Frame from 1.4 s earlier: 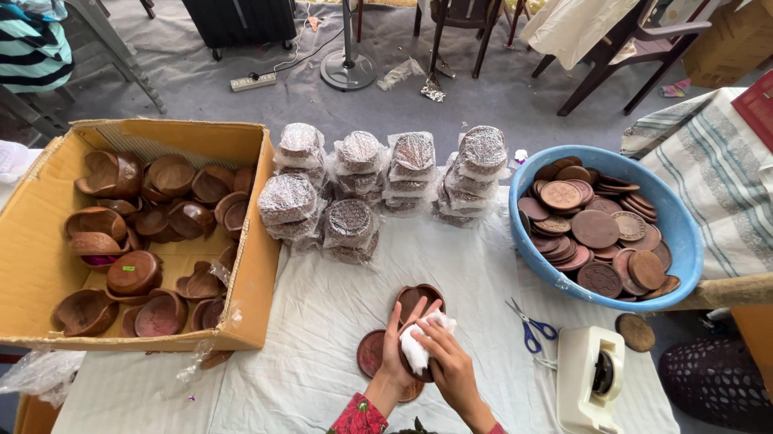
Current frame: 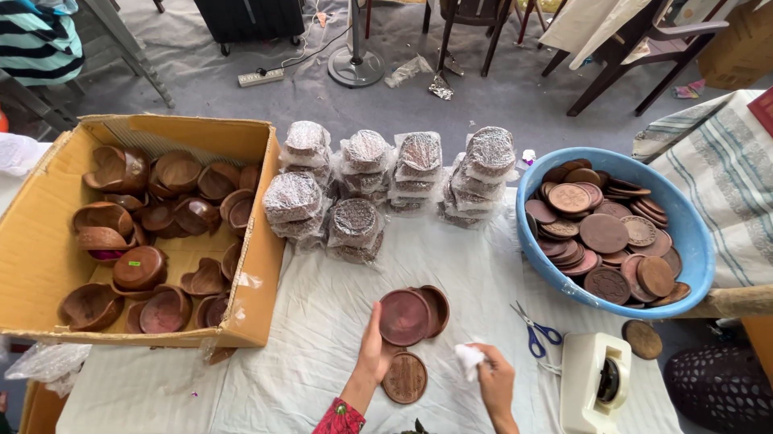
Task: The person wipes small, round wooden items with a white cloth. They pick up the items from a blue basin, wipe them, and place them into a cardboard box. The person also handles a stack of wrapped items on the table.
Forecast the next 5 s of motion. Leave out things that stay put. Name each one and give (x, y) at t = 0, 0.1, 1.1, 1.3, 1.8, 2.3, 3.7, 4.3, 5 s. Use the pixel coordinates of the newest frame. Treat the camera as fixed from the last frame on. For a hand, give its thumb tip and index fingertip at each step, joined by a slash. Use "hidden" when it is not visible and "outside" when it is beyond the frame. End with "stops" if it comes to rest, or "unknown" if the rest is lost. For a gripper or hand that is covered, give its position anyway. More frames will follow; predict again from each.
white cloth: (469, 359) (487, 360) (496, 352) (497, 350) (507, 343) (416, 355) (423, 341) (447, 310) (470, 319)
dark maroon wooden coaster: (403, 317) (386, 327) (425, 310) stops
red-stained wooden coaster: (382, 356) (382, 356) (382, 356) (382, 356) (379, 345) (413, 319) (406, 342) (430, 340) (434, 344)
left hand: (378, 306)/(396, 301) (378, 317)/(378, 313) (412, 315)/(410, 302) (383, 336)/(380, 320) (375, 330)/(365, 332) (389, 309)/(405, 309) (391, 316)/(417, 300) (430, 326)/(421, 296) (386, 304)/(405, 292)
right hand: (478, 363)/(467, 350) (495, 360)/(493, 349) (501, 353)/(504, 350) (501, 352)/(503, 348) (507, 346)/(506, 339) (425, 361)/(412, 348) (426, 355)/(417, 320) (447, 329)/(427, 318) (457, 328)/(454, 316)

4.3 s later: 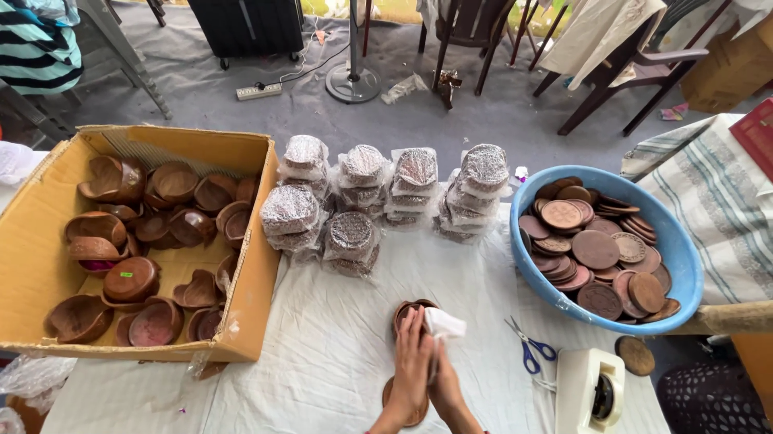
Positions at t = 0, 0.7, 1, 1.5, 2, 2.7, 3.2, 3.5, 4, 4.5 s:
white cloth: (442, 325) (465, 335) (427, 347) (418, 372) (413, 386) (434, 396) (419, 416) (417, 426) (425, 411) (468, 411)
red-stained wooden coaster: (426, 353) (429, 359) (421, 363) (417, 345) (403, 346) (378, 333) (410, 331) (407, 332) (411, 327) (417, 326)
left hand: (425, 340)/(418, 311) (382, 318)/(401, 306) (399, 324)/(435, 316) (398, 315)/(424, 302) (380, 320)/(400, 302) (353, 325)/(366, 313) (394, 316)/(395, 303) (401, 340)/(395, 313) (412, 336)/(398, 302) (428, 354)/(414, 298)
right hand: (442, 344)/(423, 333) (452, 343)/(450, 331) (436, 357)/(427, 330) (437, 379)/(411, 358) (425, 392)/(406, 381) (441, 393)/(440, 391) (430, 412)/(428, 414) (427, 423)/(424, 422) (434, 409)/(430, 408) (461, 392)/(466, 403)

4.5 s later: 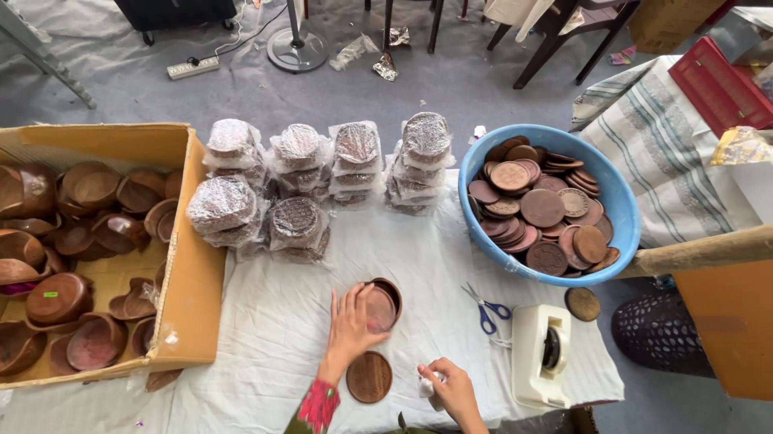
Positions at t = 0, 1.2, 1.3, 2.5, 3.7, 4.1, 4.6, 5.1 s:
white cloth: (430, 385) (510, 325) (574, 266) (585, 190) (556, 248) (446, 345) (378, 359) (389, 357)
red-stained wooden coaster: (376, 309) (494, 203) stops
brown wood-grain coaster: (368, 376) (386, 348) (336, 314) (445, 347) (449, 337) (384, 346) (387, 349) (377, 342)
plain brown wooden coaster: hidden hidden hidden hidden (530, 220) (414, 337) stops
left hand: (388, 335)/(368, 283) (383, 343)/(373, 343) (329, 313)/(321, 315) (444, 335)/(440, 335) (443, 325)/(443, 325) (370, 336)/(384, 320) (364, 336)/(391, 319) (356, 335)/(377, 313)
right hand: (422, 368)/(428, 376) (509, 324)/(476, 305) (572, 264)/(562, 245) (575, 181)/(586, 172) (551, 229)/(550, 224) (437, 339)/(442, 322) (383, 380)/(376, 351) (393, 378)/(395, 343)

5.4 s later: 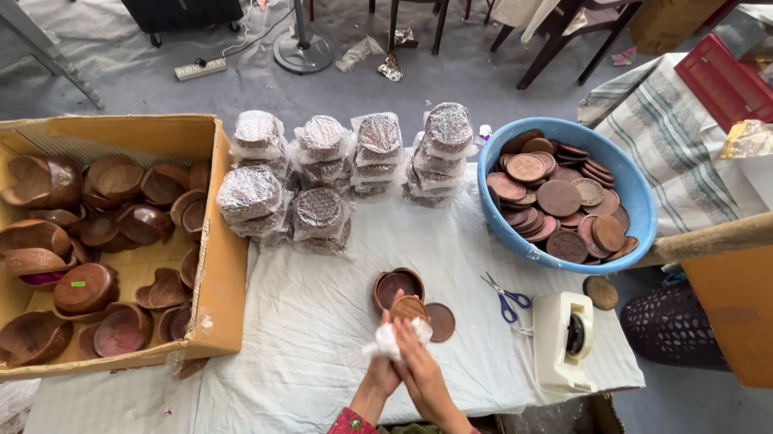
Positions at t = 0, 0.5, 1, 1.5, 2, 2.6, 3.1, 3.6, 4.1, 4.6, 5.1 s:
white cloth: (393, 339) (395, 331) (399, 318) (449, 289) (460, 324) (437, 312) (442, 336) (483, 328) (472, 317) (431, 309) (481, 305)
brown wood-grain coaster: (408, 317) (418, 312) (410, 298) (433, 316) (425, 335) (412, 331) (421, 352) (407, 289) (402, 291) stops
plain brown wooden coaster: (437, 322) (437, 322) (437, 322) (437, 322) (437, 322) (437, 322) (437, 322) (437, 322) (437, 322) (430, 317) (462, 312)
left hand: (381, 315)/(399, 294) (390, 312)/(407, 290) (393, 301)/(403, 278) (454, 336)/(448, 298) (423, 317)/(401, 289) (443, 353)/(419, 300) (438, 375)/(422, 325) (425, 307)/(398, 265) (415, 310)/(398, 273) (351, 327)/(339, 309) (385, 329)/(385, 318)
right hand: (398, 361)/(394, 327) (400, 352)/(396, 319) (405, 338)/(406, 304) (460, 302)/(433, 295) (455, 324)/(444, 323) (433, 323)/(421, 319) (433, 343)/(430, 343) (489, 320)/(481, 324) (470, 316)/(467, 318) (419, 332)/(435, 308) (475, 307)/(461, 304)

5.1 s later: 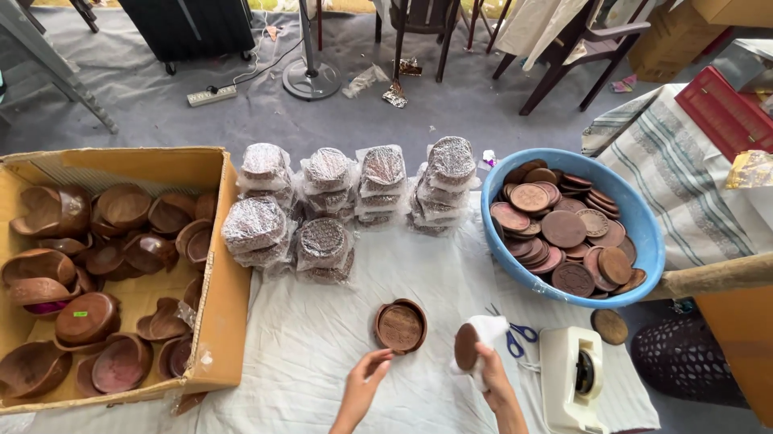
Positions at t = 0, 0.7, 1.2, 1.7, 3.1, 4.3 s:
white cloth: (486, 339) (465, 368) (604, 249) (558, 230) (431, 312) (424, 358)
plain brown wooden coaster: (466, 347) (436, 356) (575, 242) (562, 224) stops
left hand: (386, 364)/(387, 351) (418, 354)/(426, 356) (415, 378)/(422, 383) (412, 381)/(420, 386) (405, 318)/(441, 313) (426, 345)/(418, 307)
right hand: (479, 342)/(465, 337) (457, 364)/(453, 363) (585, 255)/(603, 261) (541, 244)/(558, 242) (422, 344)/(444, 305) (433, 350)/(420, 340)

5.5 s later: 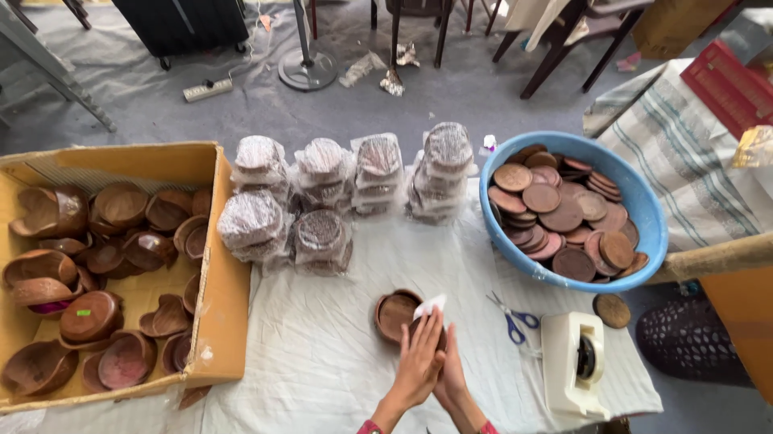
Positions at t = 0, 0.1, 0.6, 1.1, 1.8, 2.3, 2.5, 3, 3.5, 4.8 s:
white cloth: (430, 309) (434, 339) (442, 343) (438, 364) (463, 359) (463, 356) (465, 359) (464, 364) (453, 362) hidden
dark brown wooden coaster: (429, 336) (425, 342) (425, 344) (392, 332) (402, 316) (403, 314) (404, 315) (404, 317) (396, 316) (396, 316)
left hand: (442, 356)/(438, 311) (436, 357)/(429, 316) (435, 377)/(422, 318) (414, 355)/(369, 312) (412, 336)/(389, 292) (410, 347)/(393, 288) (408, 341)/(395, 284) (408, 342)/(394, 293) (452, 371)/(434, 342) unknown
right hand: (458, 328)/(432, 315) (435, 342)/(427, 326) (437, 341)/(433, 335) (440, 352)/(431, 363) (475, 346)/(461, 348) (474, 346)/(462, 348) (474, 347)/(461, 350) (475, 352)/(463, 354) (465, 361)/(458, 356) (573, 207)/(607, 208)

